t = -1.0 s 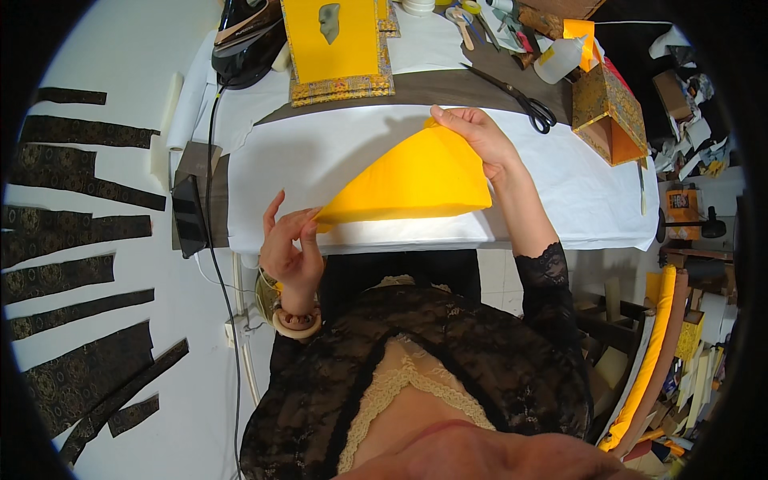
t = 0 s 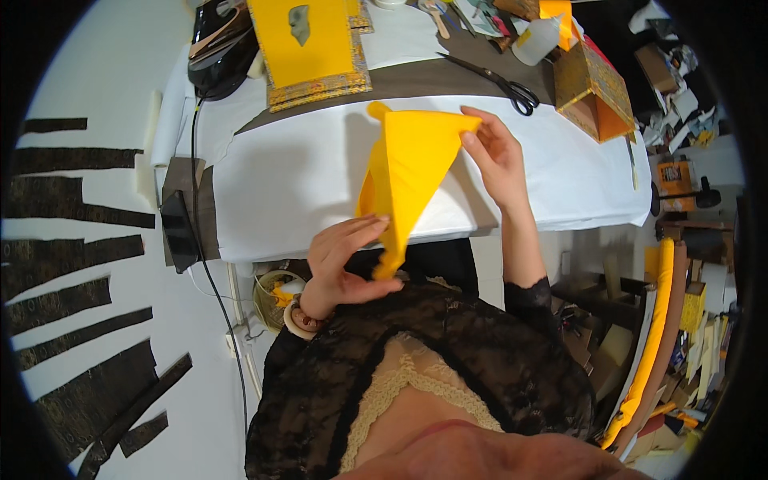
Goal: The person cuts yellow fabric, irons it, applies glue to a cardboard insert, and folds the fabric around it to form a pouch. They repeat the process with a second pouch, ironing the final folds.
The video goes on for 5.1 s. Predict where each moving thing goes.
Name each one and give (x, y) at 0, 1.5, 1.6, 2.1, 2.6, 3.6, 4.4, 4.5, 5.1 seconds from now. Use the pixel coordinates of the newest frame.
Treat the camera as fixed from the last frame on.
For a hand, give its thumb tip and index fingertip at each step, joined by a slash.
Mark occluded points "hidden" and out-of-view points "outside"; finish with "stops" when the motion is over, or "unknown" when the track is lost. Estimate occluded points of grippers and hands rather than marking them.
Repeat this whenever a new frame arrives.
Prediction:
yellow fabric-covered cardboard insert: (408, 174) (422, 161) (423, 158) (424, 161) (415, 158) stops
left hand: (395, 260)/(373, 222) (367, 148)/(354, 123) (340, 117)/(343, 101) (344, 106)/(353, 106) (336, 112)/(341, 118) (333, 137)/(330, 119) (345, 134)/(346, 125) (345, 135)/(347, 126) (407, 200)/(409, 181)
right hand: (461, 134)/(458, 108) (505, 156)/(502, 152) (507, 154)/(502, 150) (506, 151)/(506, 155) (484, 152)/(490, 125) (477, 159)/(485, 140) (474, 158)/(478, 146) (474, 158)/(478, 146) (455, 177)/(461, 157)

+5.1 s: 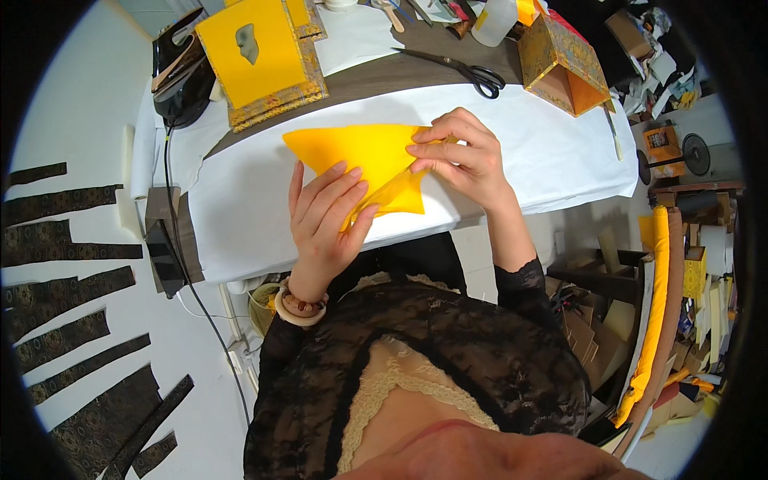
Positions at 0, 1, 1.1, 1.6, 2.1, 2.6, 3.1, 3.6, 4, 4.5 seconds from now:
yellow fabric-covered cardboard insert: (366, 166) (377, 147) (373, 146) (349, 115) (320, 147) (291, 183) (214, 201) (177, 217) (173, 236) (172, 237)
black and bronze cordless iron: (179, 58) (179, 58) (179, 58) (179, 58) (179, 58) (179, 58) (198, 47) (110, 66) (190, 150) (223, 140)
left hand: (366, 204)/(362, 186) (318, 147)/(314, 126) (294, 145)/(298, 128) (351, 207)/(325, 156) (282, 187)/(282, 160) (242, 213)/(259, 188) (201, 244)/(201, 229) (177, 259)/(178, 245) (182, 272)/(174, 252) (199, 273)/(176, 253)
right hand: (411, 173)/(415, 152) (445, 144)/(453, 105) (448, 141)/(457, 103) (429, 135)/(445, 99) (400, 160)/(398, 132) (366, 86)/(359, 93) (197, 20)/(170, 24) (113, 49)/(94, 39) (192, 154)/(149, 114) (242, 154)/(207, 93)

